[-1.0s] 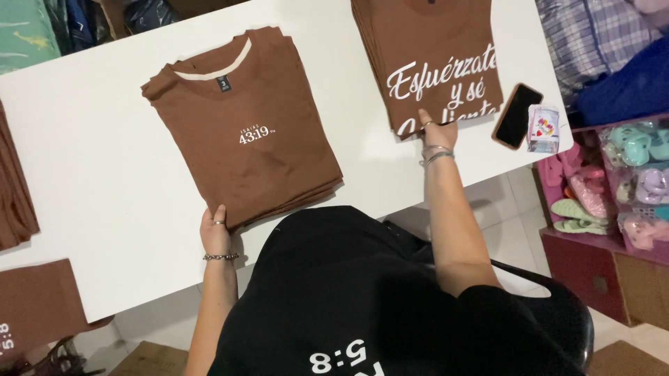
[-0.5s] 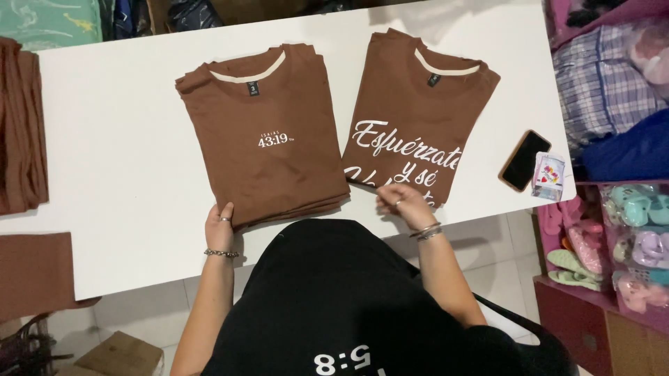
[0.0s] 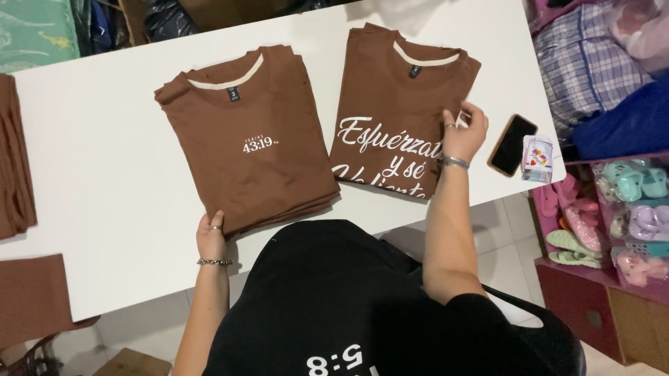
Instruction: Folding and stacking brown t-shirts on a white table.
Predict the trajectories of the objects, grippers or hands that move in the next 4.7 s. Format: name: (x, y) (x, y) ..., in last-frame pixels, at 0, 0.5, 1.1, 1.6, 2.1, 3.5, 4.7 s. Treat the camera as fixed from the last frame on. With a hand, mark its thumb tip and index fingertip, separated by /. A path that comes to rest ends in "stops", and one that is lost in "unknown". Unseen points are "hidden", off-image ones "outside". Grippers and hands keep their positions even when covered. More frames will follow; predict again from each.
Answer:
right hand: (445, 112)/(462, 104) (466, 60)/(464, 59) (463, 65)/(465, 62) (472, 55)/(475, 55) (472, 53)/(470, 60) (474, 49)/(469, 49) (485, 48)/(485, 51)

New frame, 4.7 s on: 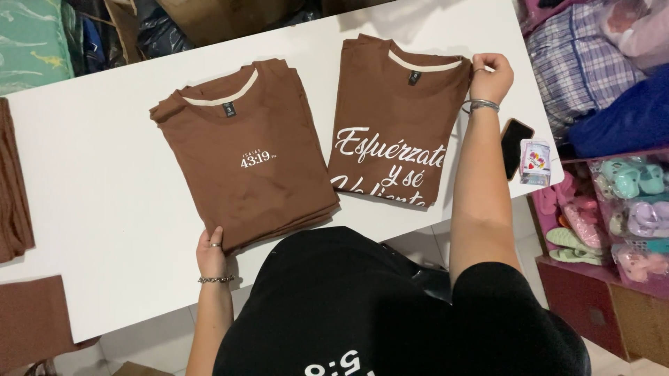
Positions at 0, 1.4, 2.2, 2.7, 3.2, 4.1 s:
stack of brown t-shirts with white "Esfuérzate" script: (397, 123) (397, 123) (405, 119) (411, 156) (331, 121) (456, 47)
left hand: (219, 229)/(221, 221) (221, 221)/(194, 207) (365, 144)/(334, 129) (382, 176)/(358, 155) (279, 180)/(273, 131) (407, 80)/(386, 79)
right hand: (477, 57)/(477, 60) (431, 152)/(450, 153) (424, 152)/(450, 152) (449, 180)/(439, 167) (409, 158)/(402, 103) (480, 86)/(480, 68)

